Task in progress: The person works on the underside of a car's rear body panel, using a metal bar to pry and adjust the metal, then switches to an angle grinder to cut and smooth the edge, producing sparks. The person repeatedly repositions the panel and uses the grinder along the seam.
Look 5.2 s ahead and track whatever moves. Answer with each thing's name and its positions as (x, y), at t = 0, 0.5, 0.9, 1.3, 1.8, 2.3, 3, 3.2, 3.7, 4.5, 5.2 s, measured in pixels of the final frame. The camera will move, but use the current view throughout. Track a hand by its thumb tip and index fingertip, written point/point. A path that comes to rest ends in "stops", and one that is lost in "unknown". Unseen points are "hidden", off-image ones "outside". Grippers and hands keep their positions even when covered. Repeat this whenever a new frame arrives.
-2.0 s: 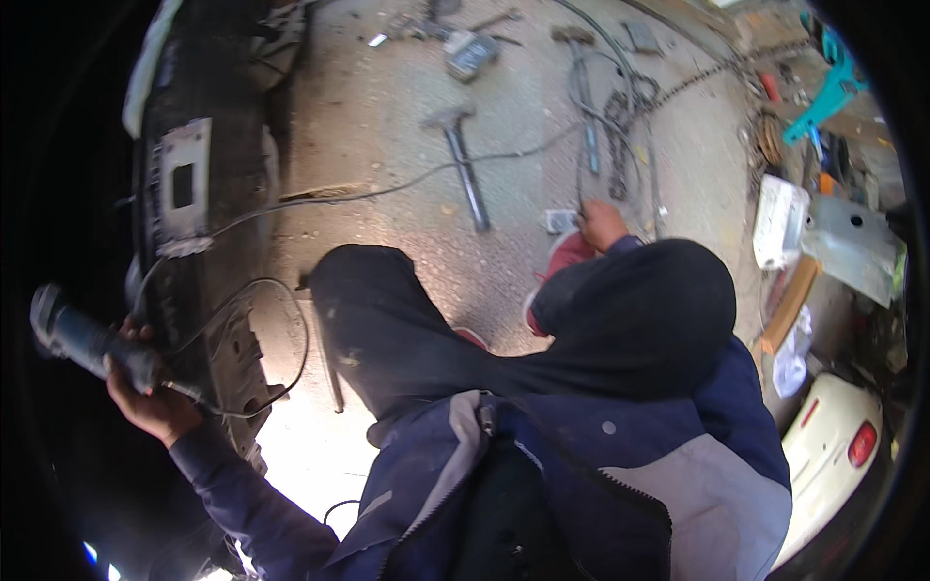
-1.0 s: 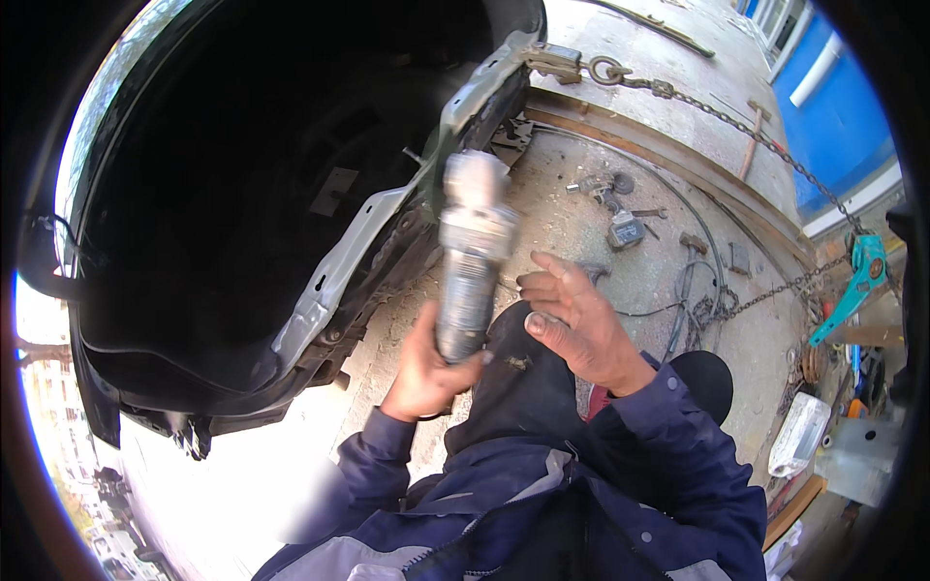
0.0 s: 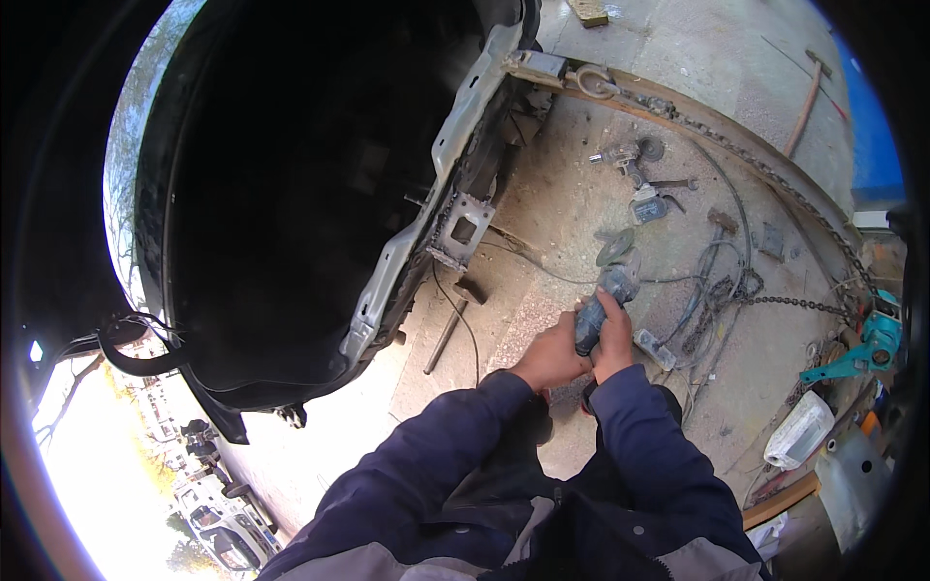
corded angle grinder: (604, 298) (585, 410) (559, 404) (479, 374) (457, 334) (461, 319) (471, 319) (472, 316) (471, 317) (460, 315) (458, 319)
left hand: (585, 363)/(568, 323) (573, 490)/(539, 455) (539, 485)/(507, 437) (462, 460)/(443, 403) (218, 102)/(201, 71) (217, 108)/(219, 81) (218, 108)/(223, 84) unknown
right hand: (601, 291)/(594, 296) (607, 396)/(576, 396) (585, 380)/(555, 382) (484, 345)/(477, 356) (441, 317)/(445, 324) (441, 302)/(449, 306) (453, 300)/(460, 304) (455, 298)/(462, 304) (453, 299)/(458, 303) (445, 297)/(449, 306) (444, 302)/(447, 309)

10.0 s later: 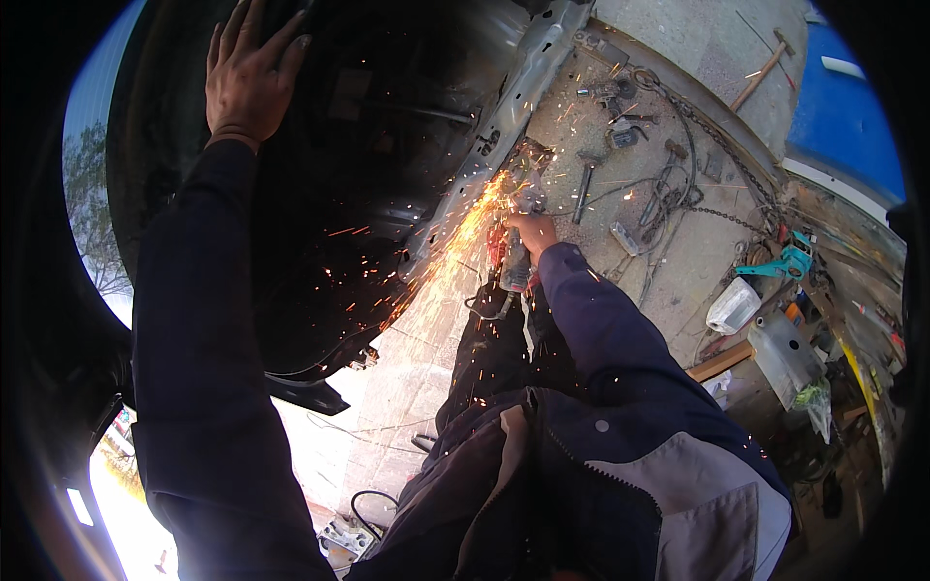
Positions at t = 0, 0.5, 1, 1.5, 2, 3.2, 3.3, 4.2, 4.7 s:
corded angle grinder: (520, 231) (517, 236) (515, 238) (516, 235) (532, 216) (532, 211) (532, 211) (526, 219) (531, 213)
right hand: (509, 218)/(509, 223) (506, 220)/(505, 225) (503, 225)/(504, 231) (503, 224)/(503, 227) (519, 202)/(520, 204) (518, 198)/(520, 200) (518, 199)/(520, 200) (514, 205)/(515, 209) (516, 197)/(517, 202)

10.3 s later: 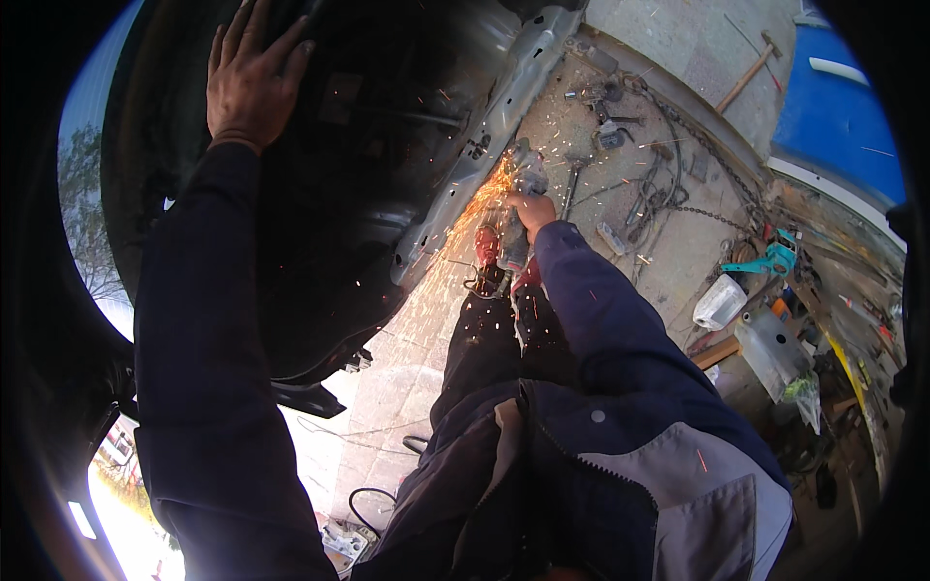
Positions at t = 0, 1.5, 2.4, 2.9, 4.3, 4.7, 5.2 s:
corded angle grinder: (522, 212) (517, 219) (514, 220) (516, 220) (511, 233) (506, 235) (500, 237)
right hand: (503, 197)/(506, 201) (501, 202)/(504, 207) (498, 205)/(502, 210) (500, 205)/(504, 210) (497, 221)/(497, 226) (492, 224)/(494, 227) (490, 222)/(489, 226)

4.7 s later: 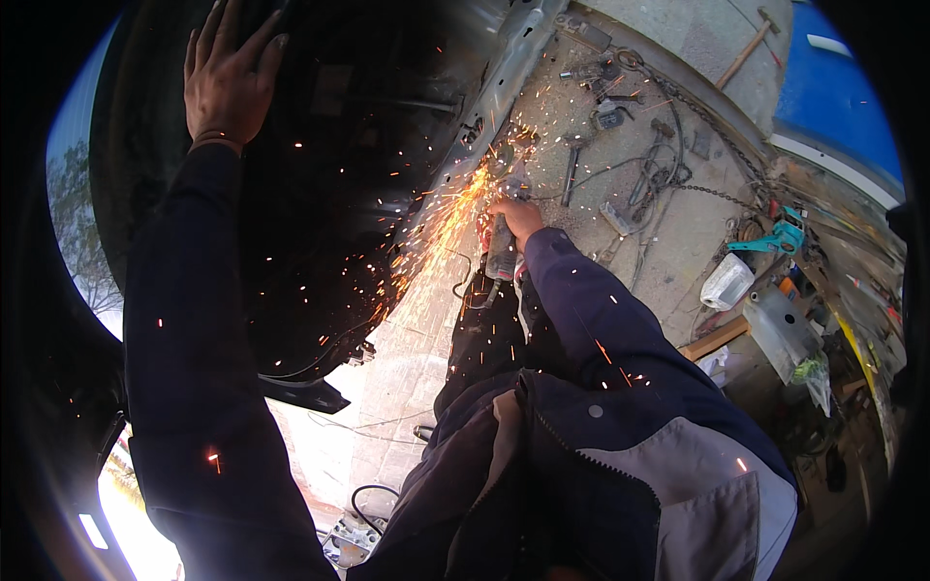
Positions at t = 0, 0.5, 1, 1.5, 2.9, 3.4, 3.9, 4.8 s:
corded angle grinder: (506, 219) (500, 222) (492, 248) (554, 269) (688, 336) (729, 347) (663, 284) (583, 284)
right hand: (490, 208)/(492, 212) (488, 206)/(488, 210) (477, 235)/(481, 235) (566, 237)/(549, 248) (703, 332)/(687, 316) (747, 352)/(736, 310) (674, 275)/(653, 258) (593, 251)/(573, 261)

